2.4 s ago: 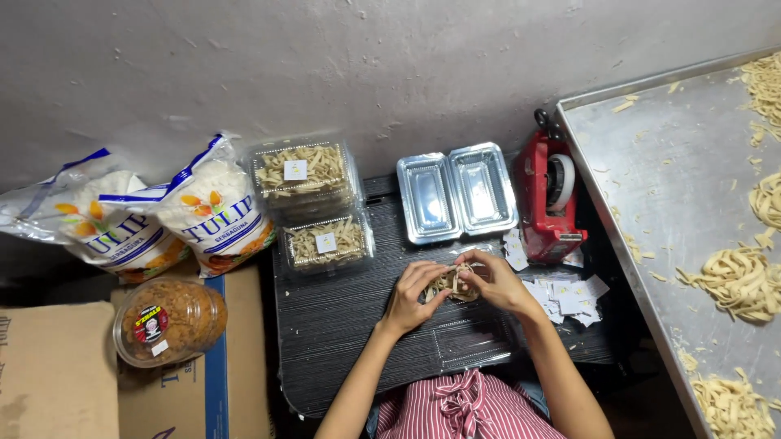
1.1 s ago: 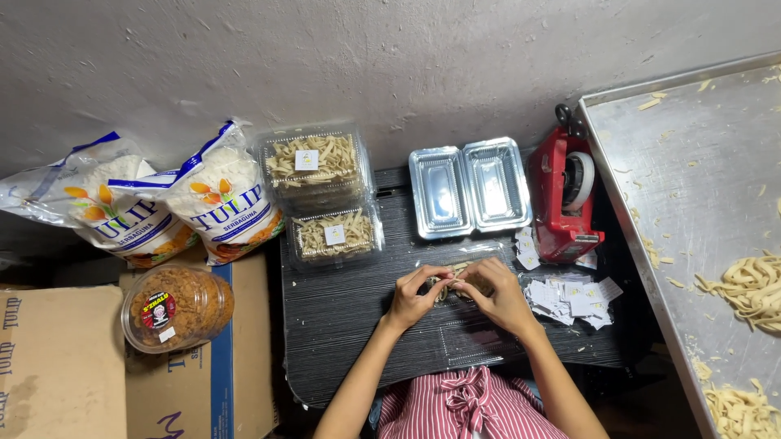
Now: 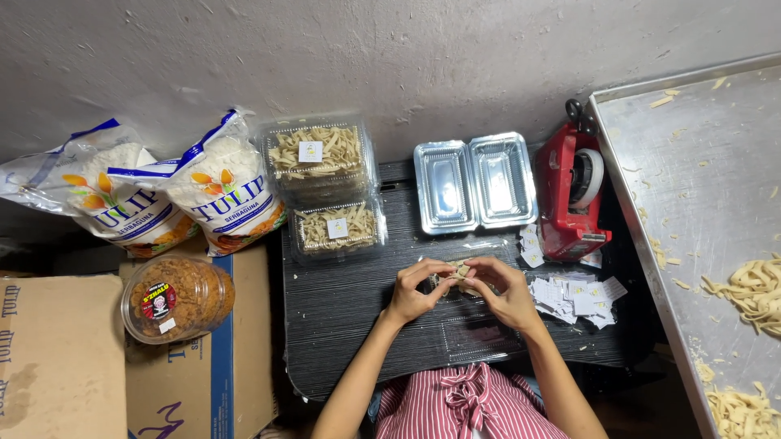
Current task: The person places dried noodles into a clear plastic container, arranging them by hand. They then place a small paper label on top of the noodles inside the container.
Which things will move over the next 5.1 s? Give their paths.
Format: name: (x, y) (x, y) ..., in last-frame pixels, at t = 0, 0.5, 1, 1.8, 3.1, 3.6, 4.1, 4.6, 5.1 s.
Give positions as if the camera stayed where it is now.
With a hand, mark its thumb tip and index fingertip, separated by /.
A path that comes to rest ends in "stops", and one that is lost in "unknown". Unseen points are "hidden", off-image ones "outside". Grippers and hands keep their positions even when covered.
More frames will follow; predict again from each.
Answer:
left hand: (455, 279)/(456, 270) (458, 279)/(460, 269) (457, 282)/(460, 267) (464, 284)/(469, 281) (456, 276)/(457, 272) (471, 298)/(473, 276) (467, 293)/(463, 267) (461, 291)/(461, 275) (449, 290)/(460, 275)
right hand: (465, 281)/(463, 261) (463, 290)/(468, 258) (466, 283)/(469, 264) (470, 281)/(468, 274) (653, 246)/(641, 234) (644, 249)/(641, 240) (478, 290)/(479, 267) (478, 284)/(479, 273) (494, 282)/(485, 268)

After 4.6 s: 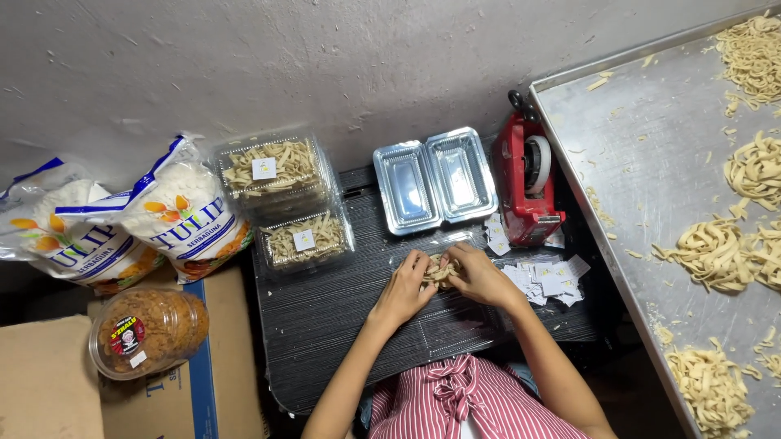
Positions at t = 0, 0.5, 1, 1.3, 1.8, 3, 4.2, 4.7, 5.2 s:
portion of flat dried noodles: (439, 270) (443, 272) (448, 268) (453, 267) (453, 266) (461, 267) stops
handful of flat dried noodles: hidden hidden hidden hidden hidden (754, 255) (719, 210) outside outside
left hand: (434, 287)/(432, 271) (421, 287)/(430, 271) (435, 284)/(438, 274) (439, 269)/(443, 264) (439, 276)/(436, 261) (705, 280)/(737, 217) (677, 248)/(702, 199) (726, 212)/(751, 199) (699, 167)/(733, 199)
right hand: (448, 278)/(449, 267) (462, 274)/(451, 261) (465, 312)/(468, 298) (469, 308)/(466, 302) (462, 273)/(455, 264) (722, 284)/outside (759, 205)/(754, 195) outside outside

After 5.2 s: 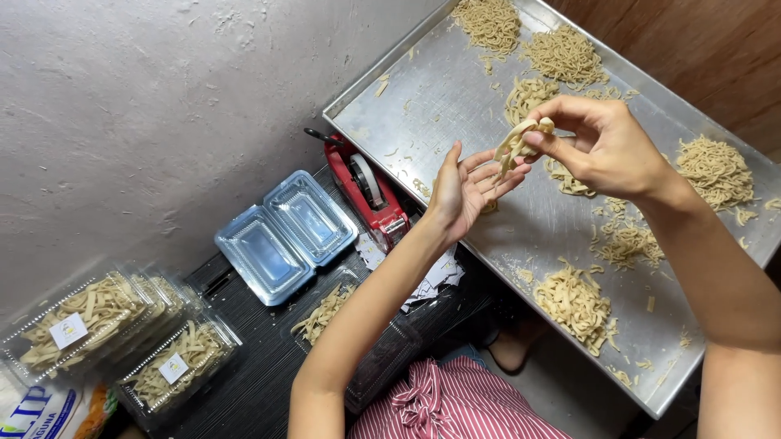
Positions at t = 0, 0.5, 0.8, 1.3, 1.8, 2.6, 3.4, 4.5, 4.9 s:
portion of flat dried noodles: (322, 315) (322, 315) (322, 315) (317, 328) (318, 322) (306, 326) (306, 326) (309, 327) (305, 331)
handful of flat dried noodles: (521, 140) (358, 261) (308, 319) (329, 312) hidden hidden hidden hidden hidden
handful of flat dried noodles: hidden hidden hidden hidden hidden (458, 195) (377, 261) (314, 321) hidden
left hand: (459, 141)/(500, 152) (334, 247)/(369, 241) (315, 321)/(311, 308) (302, 330)/(302, 326) (323, 340)/(318, 323) (316, 330)/(312, 319) (313, 264)/(377, 242) (303, 346)/(301, 329) (314, 338)/(305, 332)
right hand: (528, 142)/(522, 129) (359, 253)/(352, 254) (316, 325)/(318, 313) (335, 311)/(330, 305) (356, 286)/(342, 282) (478, 186)/(479, 178) (390, 261)/(381, 250) (333, 319)/(320, 308) (325, 335)/(310, 329)

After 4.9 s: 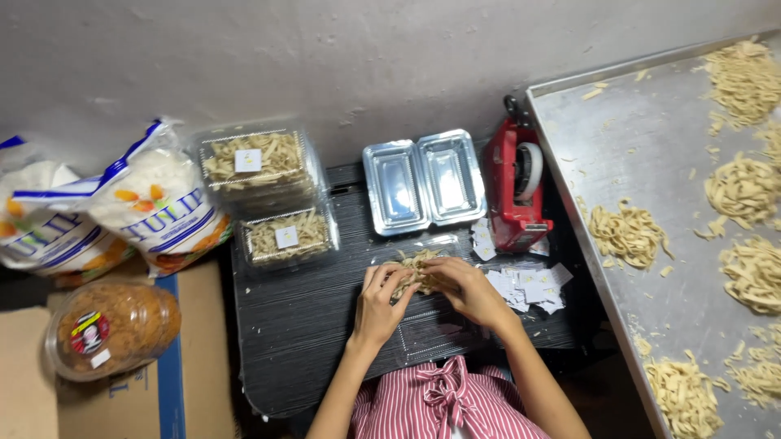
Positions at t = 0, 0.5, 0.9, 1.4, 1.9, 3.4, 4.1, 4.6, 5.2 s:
portion of flat dried noodles: (419, 273) (434, 268) (434, 269) (434, 270) (434, 270) (417, 272) (421, 266) (418, 277) (424, 270)
handful of flat dried noodles: hidden (630, 230) (628, 233) (684, 236) (714, 230) (418, 270) hidden hidden hidden
right hand: (433, 287)/(423, 274) (620, 237)/(661, 224) (625, 244)/(641, 230) (714, 234)/(731, 232) (739, 232)/(758, 231) (433, 288)/(429, 276) (421, 287)/(425, 254) (428, 292)/(426, 269) (426, 283)/(424, 273)

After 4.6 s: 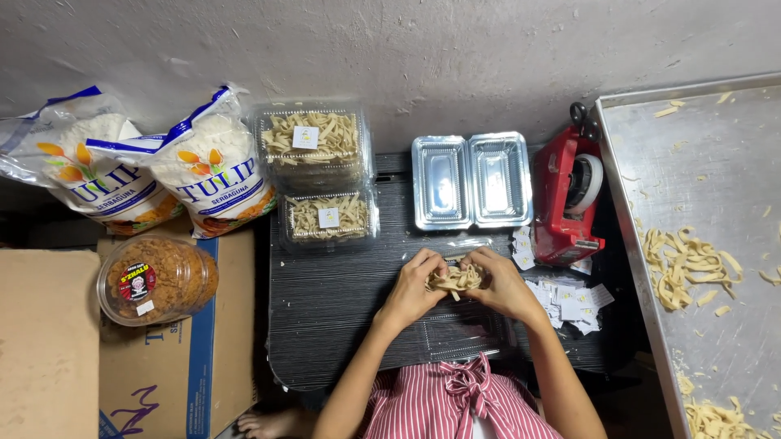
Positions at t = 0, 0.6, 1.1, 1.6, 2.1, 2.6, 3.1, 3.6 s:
handful of flat dried noodles: (687, 261) (687, 261) (687, 261) (687, 261) (687, 261) (673, 256) (705, 269) (622, 269)
right hand: (463, 295)/(464, 272) (462, 285)/(462, 275) (473, 286)/(472, 277) (633, 273)/(627, 264) (659, 282)/(725, 265) (654, 269)/(689, 245) (701, 271)/(711, 253) (613, 275)/(615, 243)

